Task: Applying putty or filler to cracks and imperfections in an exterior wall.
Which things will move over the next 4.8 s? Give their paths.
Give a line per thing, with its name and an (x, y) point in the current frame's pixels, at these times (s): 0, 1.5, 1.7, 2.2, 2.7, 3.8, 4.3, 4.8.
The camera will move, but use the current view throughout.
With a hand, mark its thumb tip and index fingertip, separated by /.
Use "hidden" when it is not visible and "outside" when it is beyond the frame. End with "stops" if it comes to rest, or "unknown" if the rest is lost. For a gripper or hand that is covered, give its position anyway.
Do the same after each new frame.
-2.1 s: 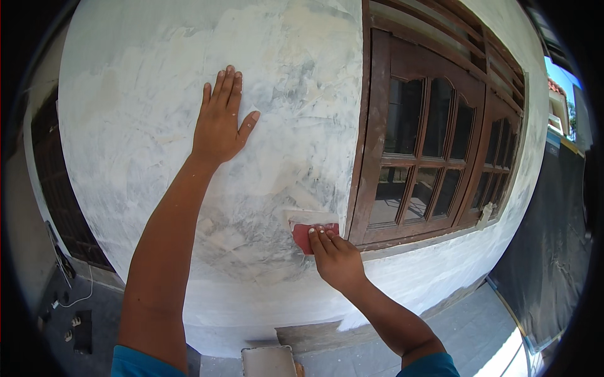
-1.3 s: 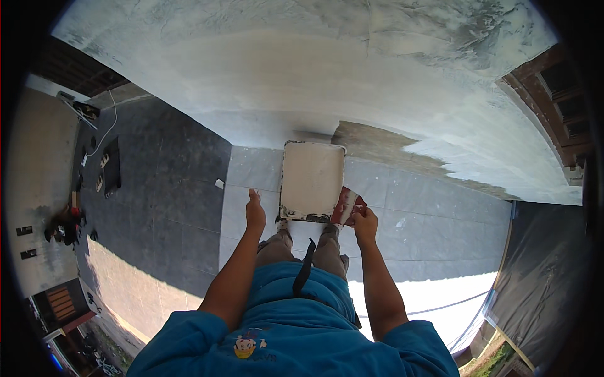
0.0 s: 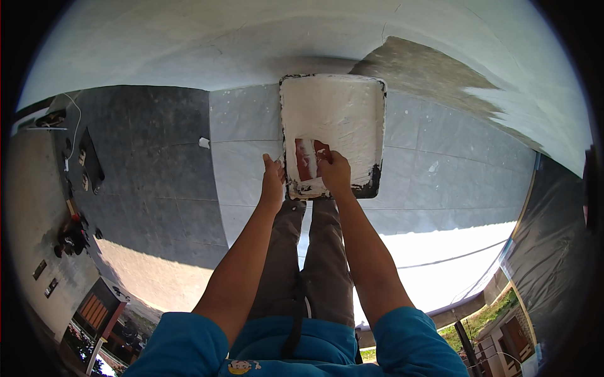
red putty scraper: (311, 158) (329, 156) (329, 159) (316, 160) (311, 155) (317, 148) (327, 150) (335, 143)
right hand: (322, 159)/(325, 158) (343, 160)/(338, 151) (343, 163)/(339, 154) (328, 156)/(332, 159) (323, 155)/(320, 157) (331, 156)/(329, 148) (339, 158)/(339, 154) (344, 149)/(348, 144)

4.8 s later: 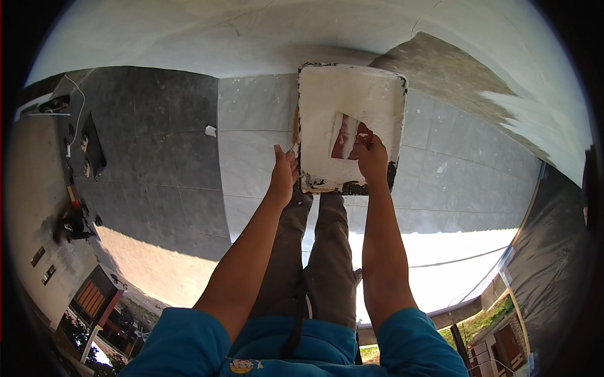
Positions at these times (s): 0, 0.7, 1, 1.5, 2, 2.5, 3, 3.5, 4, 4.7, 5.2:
red putty scraper: (348, 138) (321, 139) (328, 140) (343, 143) (340, 142) (342, 142) (350, 149) (446, 146) hidden hidden hidden
right hand: (357, 144)/(361, 139) (330, 148)/(329, 138) (339, 151)/(337, 140) (353, 153)/(354, 144) (352, 152)/(354, 144) (349, 155)/(351, 146) (359, 163)/(358, 147) (463, 171)/(465, 144) unknown

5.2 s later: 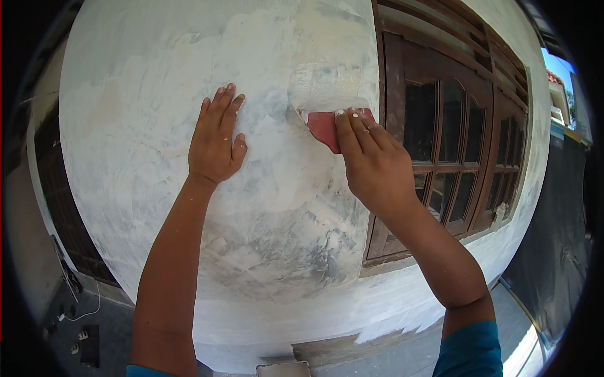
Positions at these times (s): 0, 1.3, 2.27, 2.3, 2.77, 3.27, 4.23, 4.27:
red putty scraper: (330, 125) (340, 184) (340, 83) (343, 72) (339, 205) (321, 147) (354, 151) (357, 121)
right hand: (349, 146)/(345, 115) (348, 203)/(345, 178) (365, 110)/(357, 88) (366, 101)/(357, 79) (358, 211)/(355, 193) (329, 173)/(322, 147) (376, 166)/(372, 153) (381, 145)/(375, 129)

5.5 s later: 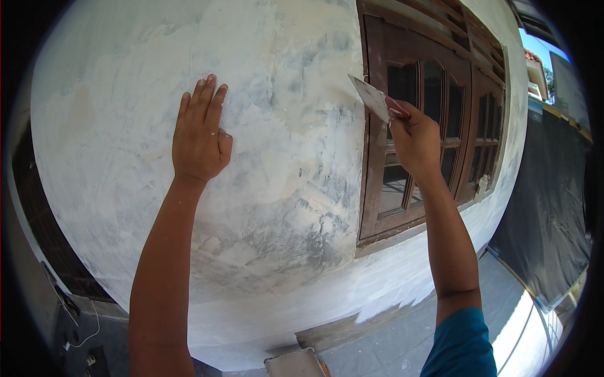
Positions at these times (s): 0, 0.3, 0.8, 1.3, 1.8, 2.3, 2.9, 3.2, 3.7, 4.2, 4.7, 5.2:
red putty scraper: (376, 100) (372, 35) (390, 60) (349, 55) (327, 99) (310, 202) (337, 206) (319, 61) (312, 207) (328, 232) (343, 57) (331, 104)
right hand: (396, 118)/(390, 100) (392, 57)/(388, 42) (400, 76)/(394, 71) (368, 81)/(366, 63) (349, 117)/(346, 101) (327, 203)/(320, 181) (350, 218)/(344, 198) (339, 87)/(334, 72) (333, 213)/(326, 195) (338, 250)/(330, 232) (367, 84)/(360, 63) (358, 126)/(352, 109)

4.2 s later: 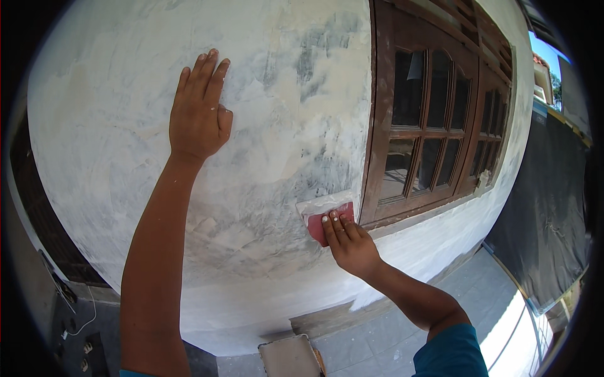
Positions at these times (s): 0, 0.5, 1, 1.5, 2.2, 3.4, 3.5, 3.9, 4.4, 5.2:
red putty scraper: (327, 216) (348, 38) (334, 83) (309, 202) (332, 222) (315, 224) (318, 253) (306, 122) (311, 287) (327, 361)
right hand: (336, 234)/(329, 215) (371, 66)/(364, 45) (361, 106)/(355, 89) (324, 219)/(314, 199) (348, 227)/(341, 209) (327, 243)/(320, 226) (327, 266)/(319, 252) (322, 150)/(313, 120) (323, 300)/(316, 286) (333, 366)/(329, 362)

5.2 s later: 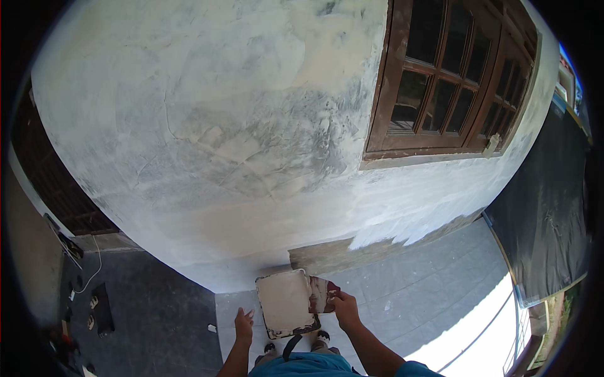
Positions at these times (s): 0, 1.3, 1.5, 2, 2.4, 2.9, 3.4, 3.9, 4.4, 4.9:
red putty scraper: (322, 294) (279, 323) (280, 325) (280, 312) (277, 297) (285, 300) (285, 309) (282, 310) (304, 292) (274, 299)
left hand: (237, 308)/(242, 307) (253, 314)/(265, 325) stops
right hand: (328, 300)/(324, 295) (286, 319)/(290, 321) (284, 321)/(287, 324) (284, 309)/(287, 310) (281, 301)/(281, 300) (287, 309)/(286, 306) (292, 314)/(289, 310) (289, 315)/(289, 312) (303, 301)/(304, 299) (280, 306)/(278, 303)

